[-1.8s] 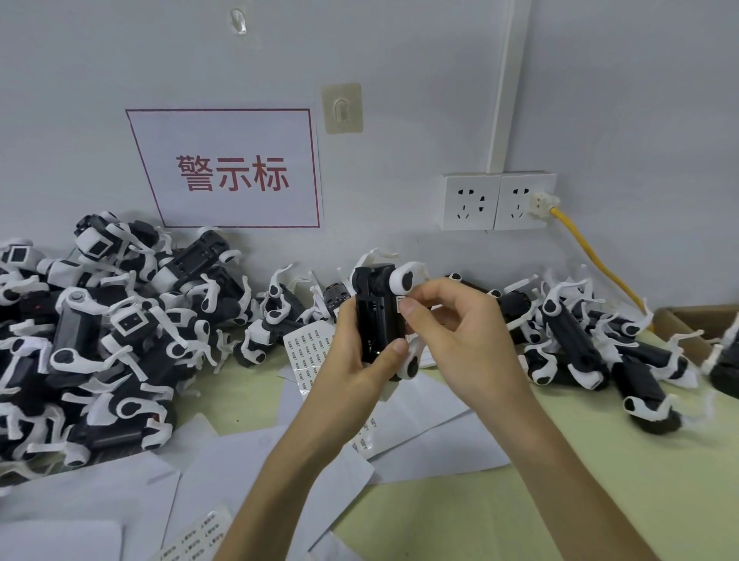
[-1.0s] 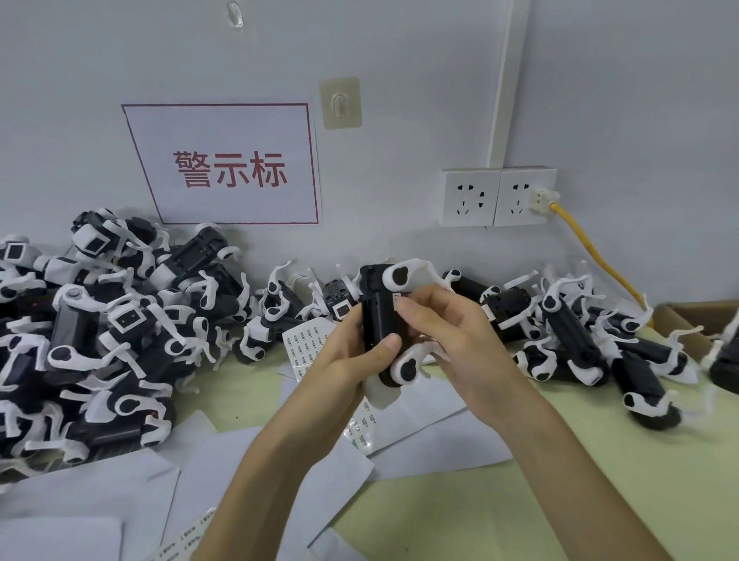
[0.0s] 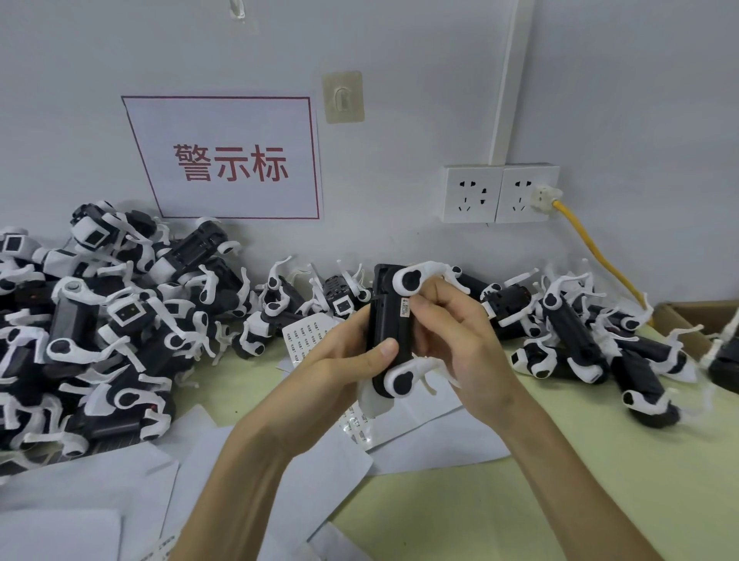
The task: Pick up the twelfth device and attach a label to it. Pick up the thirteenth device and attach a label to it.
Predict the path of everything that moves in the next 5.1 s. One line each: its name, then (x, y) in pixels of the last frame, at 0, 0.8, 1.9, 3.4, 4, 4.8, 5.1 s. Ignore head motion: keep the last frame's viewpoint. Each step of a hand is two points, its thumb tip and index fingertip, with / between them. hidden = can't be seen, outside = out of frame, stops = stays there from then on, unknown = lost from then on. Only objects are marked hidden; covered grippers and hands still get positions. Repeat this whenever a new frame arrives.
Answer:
black and white robot dog toy: (391, 329) (375, 336) (366, 354) hidden hidden hidden hidden
white sheet of small labels: (369, 411) (369, 411) (369, 411) (369, 382) (378, 377) stops
small white label: (404, 308) hidden (371, 327) hidden hidden hidden hidden
left hand: (400, 346)/(422, 328) (394, 309)/(411, 329) (376, 343)/(391, 356) (328, 375)/(291, 329) (357, 338)/(362, 332) (359, 324)/(347, 322) (360, 322)/(349, 320)
right hand: (412, 299)/(433, 330) (388, 318)/(409, 344) (438, 321)/(457, 344) (436, 330)/(424, 330) (373, 356)/(377, 334) (374, 342)/(374, 329) (378, 338)/(378, 332)

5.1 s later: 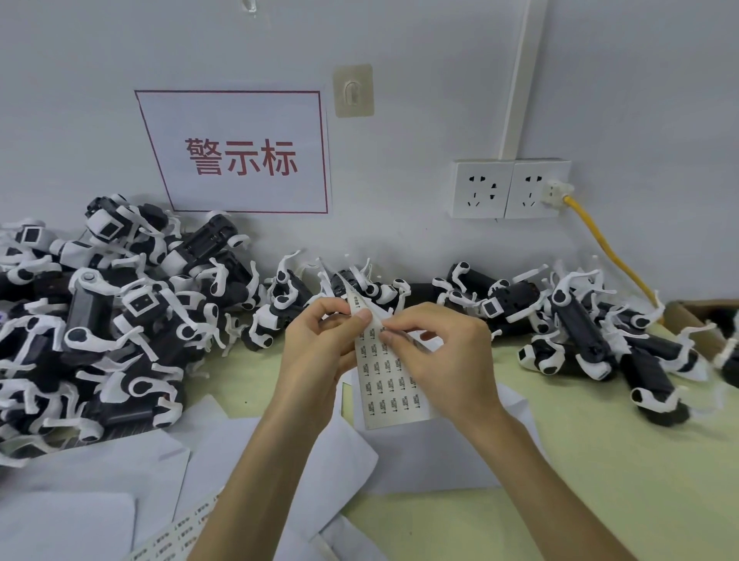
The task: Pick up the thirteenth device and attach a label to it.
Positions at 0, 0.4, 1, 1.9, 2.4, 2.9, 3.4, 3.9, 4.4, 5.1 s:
white sheet of small labels: (385, 364) (382, 363) (374, 378) (384, 390) stops
small white label: hidden hidden (398, 307) (373, 306) (374, 323) (385, 301) (375, 291) (370, 287) (376, 300) (416, 271)
left hand: (369, 315)/(357, 313) (364, 311)/(351, 313) (339, 342)/(302, 315) (379, 324)/(372, 313) (382, 329)/(382, 326) (380, 304)/(383, 301) (372, 299)/(380, 301) (366, 288)/(377, 293) (365, 302)/(373, 304) (170, 323)/(168, 266)
right hand: (386, 331)/(386, 325) (386, 327)/(386, 323) (399, 316)/(404, 308) (387, 321)/(376, 298) (381, 326)/(381, 316) (389, 301)/(394, 303) (384, 302)/(384, 300) (371, 303)/(379, 301) (382, 304)/(381, 302) (415, 275)/(419, 281)

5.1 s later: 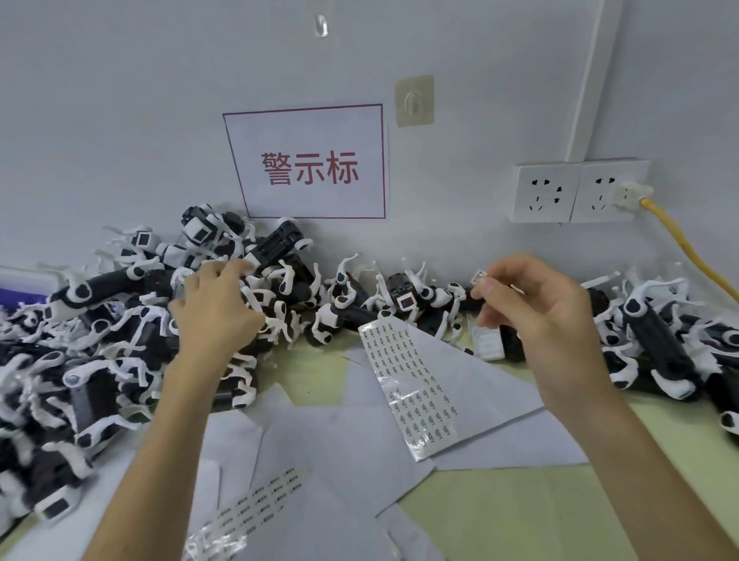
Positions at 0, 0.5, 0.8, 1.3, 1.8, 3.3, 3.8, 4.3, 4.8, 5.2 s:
black and white robot dog toy: (231, 305) (226, 295) (264, 261) (518, 199) (524, 242) (522, 243) (524, 244) (524, 243) (521, 239) (524, 236)
small white label: (478, 276) (494, 265) (499, 262) (555, 223) hidden (526, 253) (526, 251) (525, 253) stops
left hand: (250, 317)/(248, 267) (242, 299)/(232, 271) (274, 263)/(267, 230) (488, 264)/(457, 220) (496, 294)/(486, 254) (511, 275)/(521, 255) (515, 282)/(511, 245) stops
right hand: (477, 281)/(481, 286) (496, 273)/(497, 274) (504, 271)/(500, 272) (521, 242)/(542, 222) (496, 268)/(559, 215) (527, 247)/(522, 260) (534, 246)/(522, 253) (533, 248)/(522, 255) stops

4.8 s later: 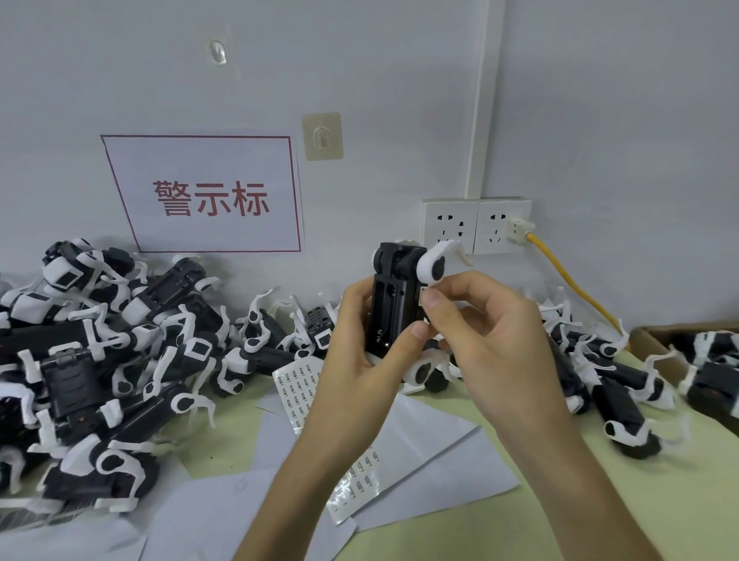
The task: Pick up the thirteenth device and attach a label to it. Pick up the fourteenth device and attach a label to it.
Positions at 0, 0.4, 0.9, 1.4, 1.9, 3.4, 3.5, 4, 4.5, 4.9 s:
black and white robot dog toy: (395, 305) (394, 304) (405, 316) (406, 331) (400, 334) hidden hidden hidden hidden hidden
white sheet of small labels: (379, 440) (379, 440) (379, 440) (379, 440) (379, 440) (379, 440) (379, 440) (345, 426) (366, 366) (356, 361)
small white label: (421, 296) (422, 302) (424, 309) (425, 316) (417, 315) hidden hidden hidden hidden hidden
left hand: (423, 324)/(409, 284) (421, 325)/(408, 283) (423, 333)/(431, 299) (410, 338)/(435, 311) (402, 335)/(431, 319) (277, 362)/(279, 372) (293, 394)/(285, 416) (306, 395)/(314, 388) (357, 370)/(368, 365) (355, 364)/(368, 351)
right hand: (429, 291)/(421, 300) (427, 292)/(421, 303) (425, 288)/(422, 311) (427, 308)/(436, 337) (421, 319)/(446, 346) (697, 327)/(652, 298) (611, 299)/(587, 285) (392, 394)/(389, 369) (429, 345)/(429, 330) (380, 354)/(382, 341)

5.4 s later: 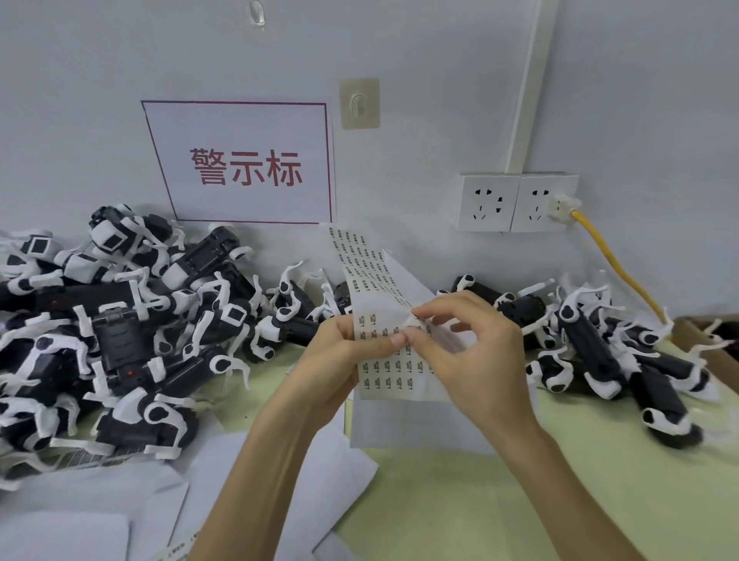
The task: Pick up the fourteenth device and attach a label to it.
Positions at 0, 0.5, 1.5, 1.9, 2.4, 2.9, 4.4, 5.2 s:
black and white robot dog toy: (294, 330) (294, 330) (294, 330) (294, 330) (294, 330) (294, 330) (419, 282) (428, 343)
white sheet of small labels: (395, 318) (397, 319) (439, 420) stops
small white label: hidden hidden (434, 326) (418, 294) (433, 292) (456, 279) (477, 236) (457, 256)
left hand: (402, 341)/(414, 327) (403, 344)/(412, 330) (428, 326)/(435, 319) (422, 305)/(424, 303) (432, 311)/(439, 300) (348, 334)/(350, 334) (344, 278)/(362, 293) (439, 326)/(453, 344)
right hand: (406, 331)/(415, 315) (415, 324)/(417, 321) (430, 332)/(428, 290) (425, 310)/(424, 291) (432, 298)/(431, 295) (457, 284)/(460, 285) (434, 316)/(474, 238) (463, 291)/(456, 261)

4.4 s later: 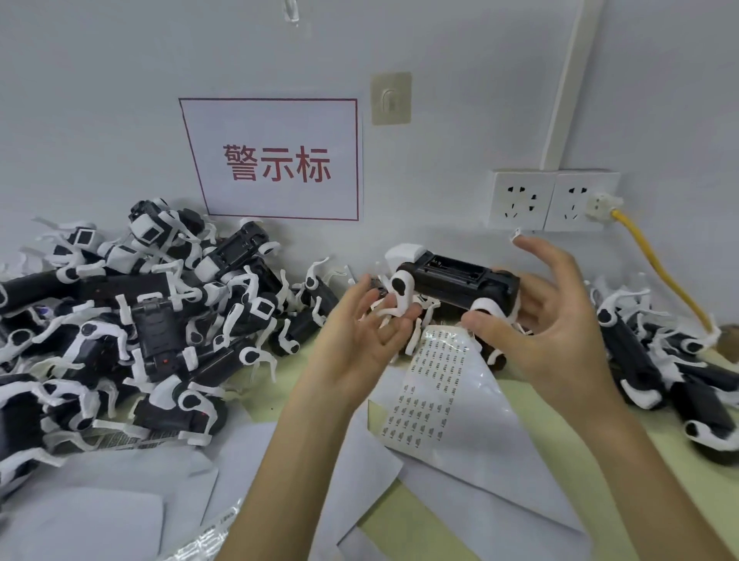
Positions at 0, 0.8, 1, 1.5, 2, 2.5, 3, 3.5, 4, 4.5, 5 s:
black and white robot dog toy: (453, 281) (465, 343) (435, 303) (452, 288) (456, 291) (456, 292) (456, 290) (456, 294) (479, 314) (484, 321) (474, 319)
small white label: (516, 235) (495, 255) (555, 233) (487, 274) (481, 275) (479, 278) (481, 278) (477, 279) (485, 290) (494, 300) (485, 296)
left hand: (374, 275)/(390, 290) (474, 326)/(487, 346) (432, 283)/(456, 322) (443, 283)/(460, 269) (450, 291)/(463, 276) (459, 290)/(463, 283) (463, 293)/(460, 268) (454, 291)/(467, 274) (462, 297)/(489, 292) (466, 301)/(496, 297) (457, 300)/(488, 314)
right hand: (469, 316)/(512, 236) (502, 291)/(491, 261) (568, 248)/(558, 238) (492, 276)/(491, 279) (484, 272)/(486, 281) (482, 272)/(483, 283) (485, 272)/(486, 283) (485, 278)/(494, 314) (477, 276)/(504, 310) (499, 294)/(522, 322) (492, 302)/(520, 326)

